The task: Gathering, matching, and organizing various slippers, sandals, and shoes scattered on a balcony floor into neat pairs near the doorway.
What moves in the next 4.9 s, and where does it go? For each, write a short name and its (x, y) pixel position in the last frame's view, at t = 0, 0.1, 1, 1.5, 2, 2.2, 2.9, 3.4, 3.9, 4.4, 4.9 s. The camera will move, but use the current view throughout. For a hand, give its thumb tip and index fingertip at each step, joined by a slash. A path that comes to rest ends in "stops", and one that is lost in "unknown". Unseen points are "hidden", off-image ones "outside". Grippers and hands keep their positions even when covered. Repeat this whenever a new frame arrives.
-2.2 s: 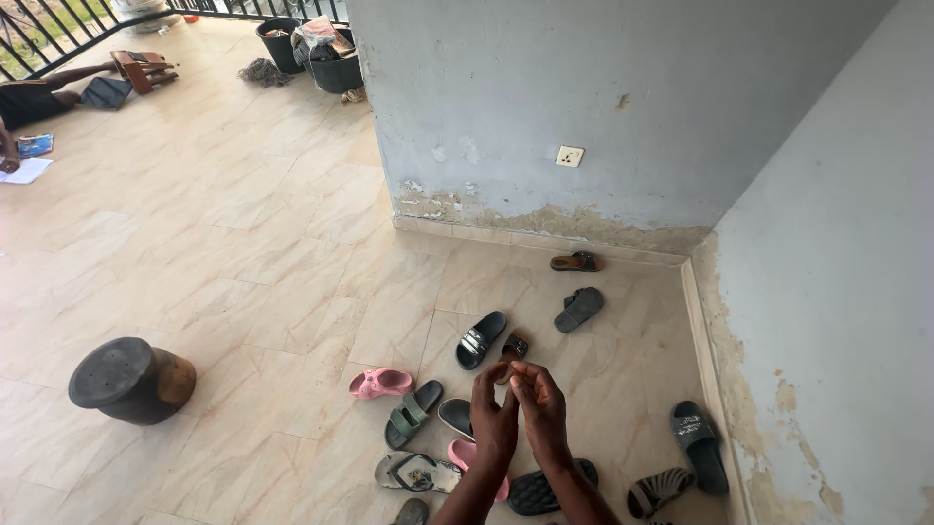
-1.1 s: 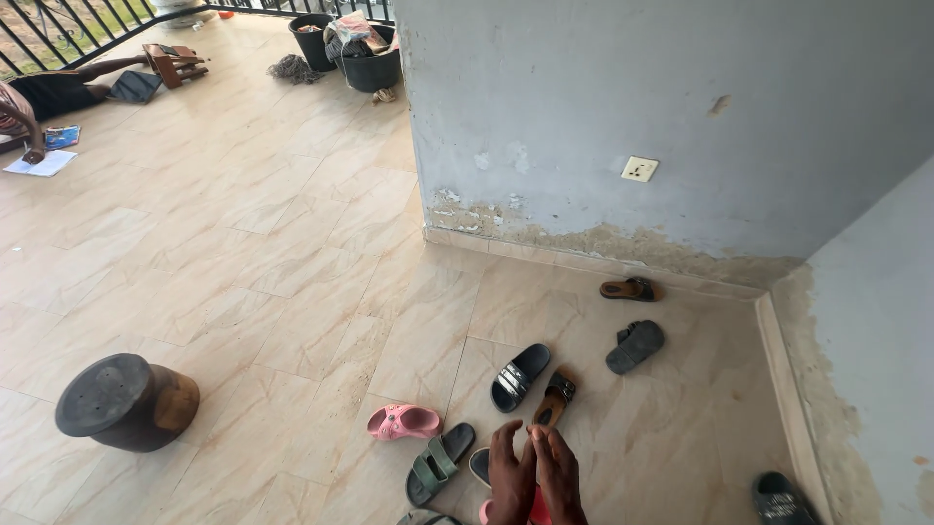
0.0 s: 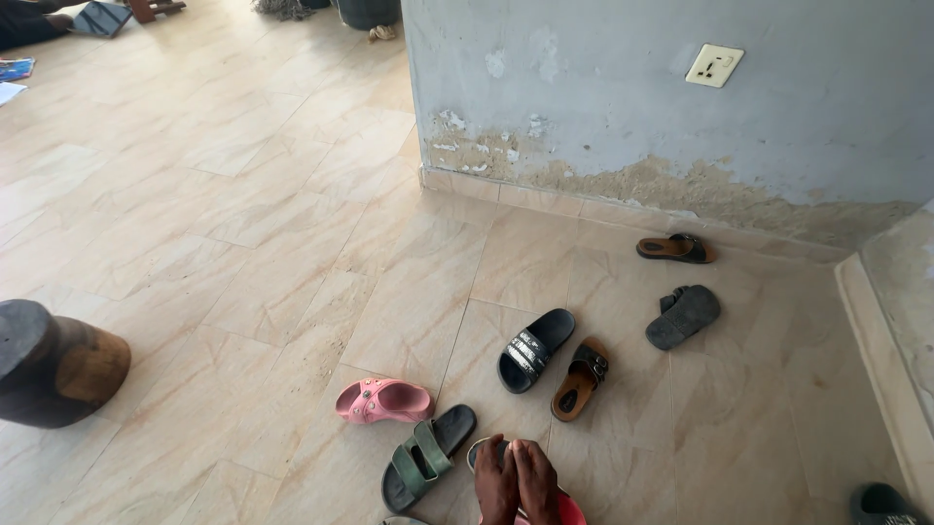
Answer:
black clog with red insole: (525, 486) (525, 486) (525, 486) (526, 483) (526, 483) (526, 481) (522, 463) (531, 428) (551, 423) (674, 440) (558, 403)
left hand: (509, 445)/(500, 435) (506, 441)/(496, 432) (513, 446)/(500, 438) (512, 453)/(502, 446) (513, 452)/(506, 446) (520, 454)/(512, 448) (528, 449)/(519, 440) (534, 425)/(528, 407) (562, 442)/(549, 397) (586, 351)/(568, 284) (518, 330)/(495, 231)
right hand: (519, 440)/(511, 446) (516, 436)/(511, 443) (519, 441)/(520, 447) (517, 446)/(516, 456) (516, 442)/(512, 452) (522, 445)/(521, 462) (534, 432)/(525, 443) (555, 400)/(540, 407) (598, 392)/(568, 399) (647, 311)/(602, 301) (567, 377)/(575, 290)

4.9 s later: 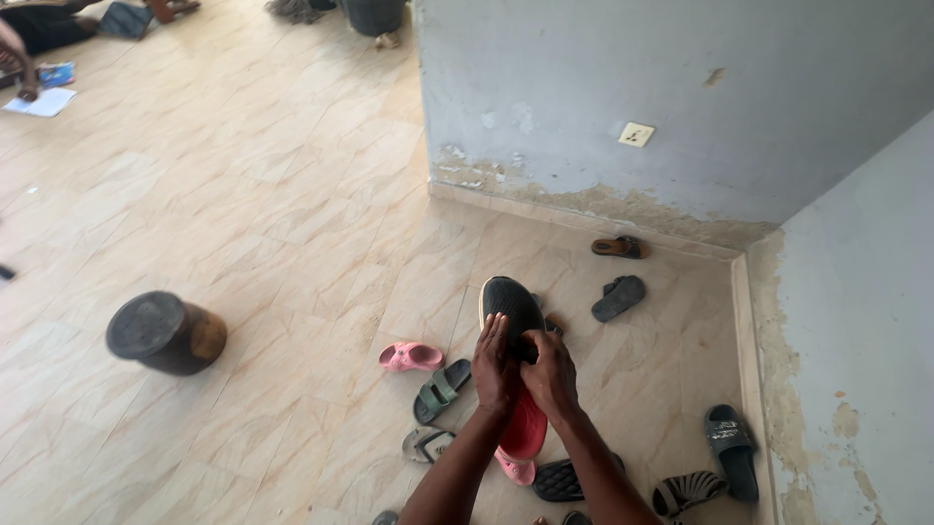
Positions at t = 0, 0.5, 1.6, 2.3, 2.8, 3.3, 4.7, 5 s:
black clog with red insole: (515, 365) (480, 364) (409, 441) outside outside outside outside outside
left hand: (510, 344)/(504, 315) (478, 343)/(475, 319) (389, 433)/(372, 408) outside outside outside outside outside
right hand: (523, 357)/(526, 334) (496, 348)/(497, 336) (410, 409)/(404, 400) outside outside outside outside outside

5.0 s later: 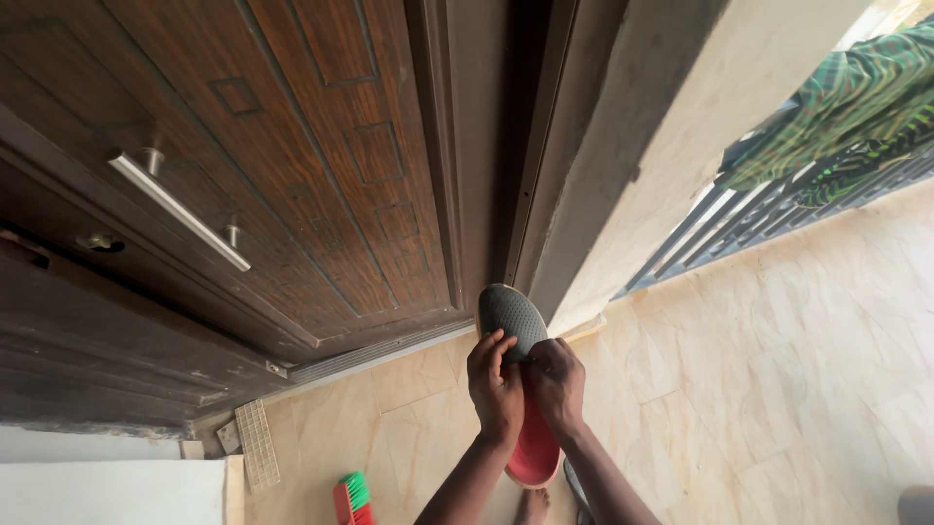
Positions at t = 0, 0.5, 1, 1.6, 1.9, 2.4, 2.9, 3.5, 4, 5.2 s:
black clog with red insole: (522, 382) (528, 338) (509, 335) (519, 324) (525, 319) (530, 319) (530, 319) (529, 316) (528, 319) (523, 360)
left hand: (507, 362)/(511, 340) (514, 334)/(514, 316) (504, 333)/(503, 319) (516, 325)/(515, 312) (519, 320)/(518, 307) (523, 322)/(522, 311) (525, 329)/(524, 318) (524, 330)/(523, 317) (528, 332)/(524, 320) (526, 311)/(523, 307)
right hand: (532, 364)/(533, 359) (529, 332)/(532, 328) (516, 333)/(519, 330) (525, 324)/(529, 322) (529, 319)/(532, 316) (533, 322)/(535, 319) (534, 323)/(535, 323) (528, 322)/(533, 321) (528, 326)/(531, 323) (531, 310)/(530, 309)

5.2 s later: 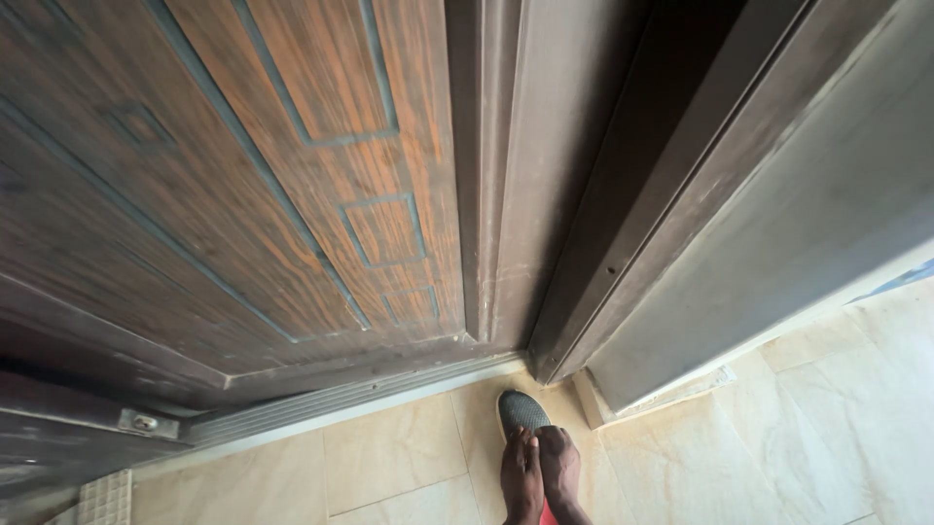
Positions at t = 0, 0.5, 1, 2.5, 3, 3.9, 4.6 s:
right hand: (541, 437)/(540, 433) (521, 491)/(520, 479) outside outside unknown

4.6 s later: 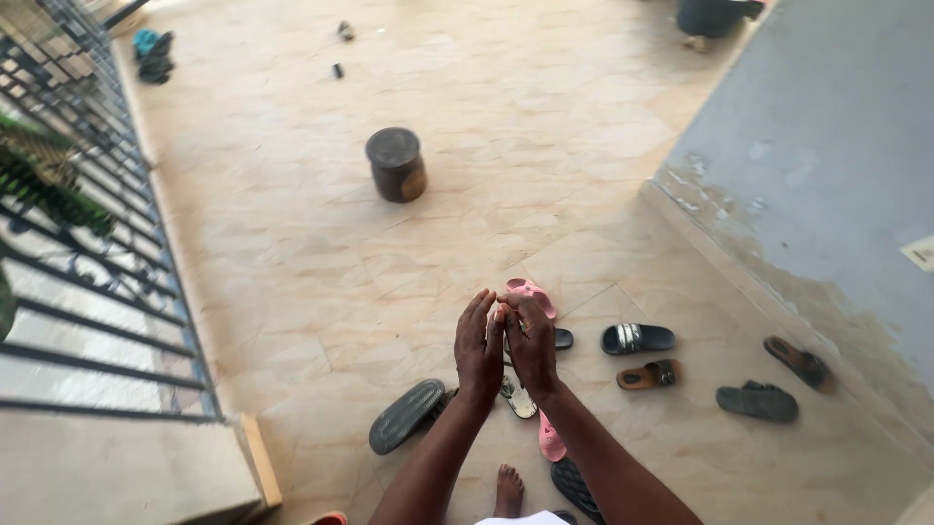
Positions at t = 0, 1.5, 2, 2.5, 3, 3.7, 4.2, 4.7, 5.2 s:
left hand: (498, 313)/(492, 295) (738, 476)/(745, 456) outside outside outside outside outside outside outside
right hand: (505, 306)/(500, 298) (742, 479)/(753, 471) outside outside outside outside outside outside outside

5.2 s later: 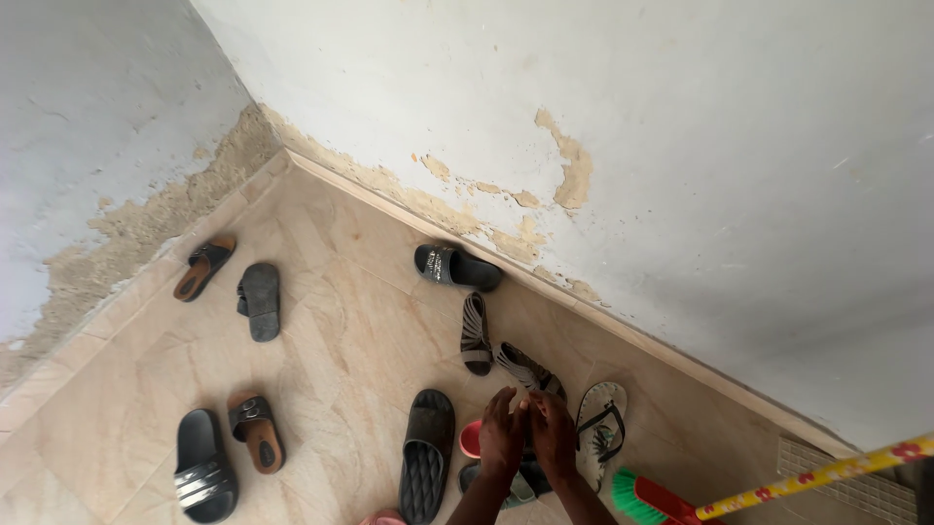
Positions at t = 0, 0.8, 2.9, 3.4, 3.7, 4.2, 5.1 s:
black clog with red insole: (511, 437) (511, 437) (502, 409) (502, 409) (504, 404) (506, 403) (592, 405)
left hand: (523, 403)/(513, 391) (514, 380)/(507, 371) (510, 384)/(508, 384) (509, 386)/(505, 393) (504, 389)/(498, 399) (510, 391)/(505, 401) (579, 387)/(583, 406)
right hand: (531, 404)/(533, 393) (524, 380)/(527, 374) (506, 447)/(510, 436) (506, 403)/(509, 397) (508, 394)/(514, 393) (517, 400)/(522, 394) (678, 380)/(702, 355)

